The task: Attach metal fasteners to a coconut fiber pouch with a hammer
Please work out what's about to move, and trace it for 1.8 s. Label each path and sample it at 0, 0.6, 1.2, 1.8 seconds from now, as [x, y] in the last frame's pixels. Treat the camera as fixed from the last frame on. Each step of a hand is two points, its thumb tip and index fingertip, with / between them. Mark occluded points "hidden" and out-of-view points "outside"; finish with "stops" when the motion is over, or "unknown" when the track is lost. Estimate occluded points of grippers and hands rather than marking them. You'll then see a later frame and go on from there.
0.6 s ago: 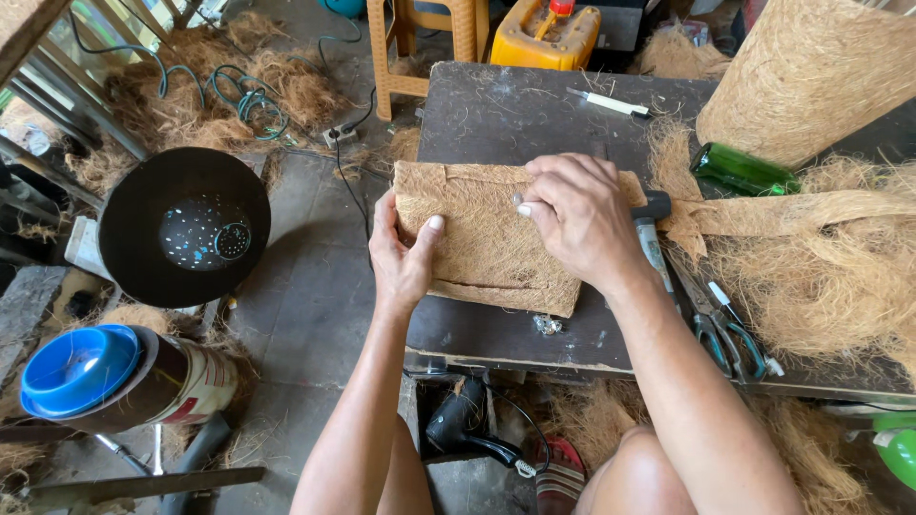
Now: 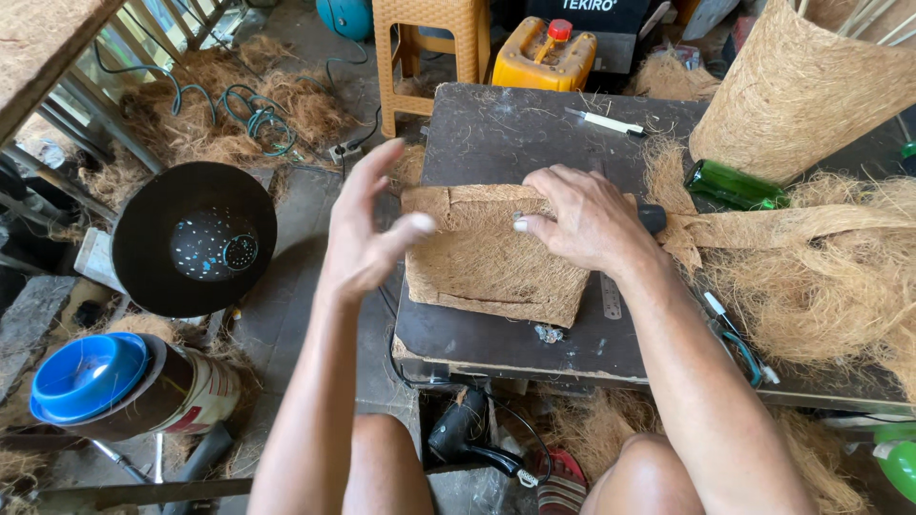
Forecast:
left hand: [437, 222]/[398, 140] [452, 227]/[449, 187] [451, 203]/[430, 184] [444, 208]/[388, 180]
right hand: [523, 223]/[526, 186] [521, 226]/[528, 188] [533, 188]/[553, 138] [565, 357]/[551, 328]

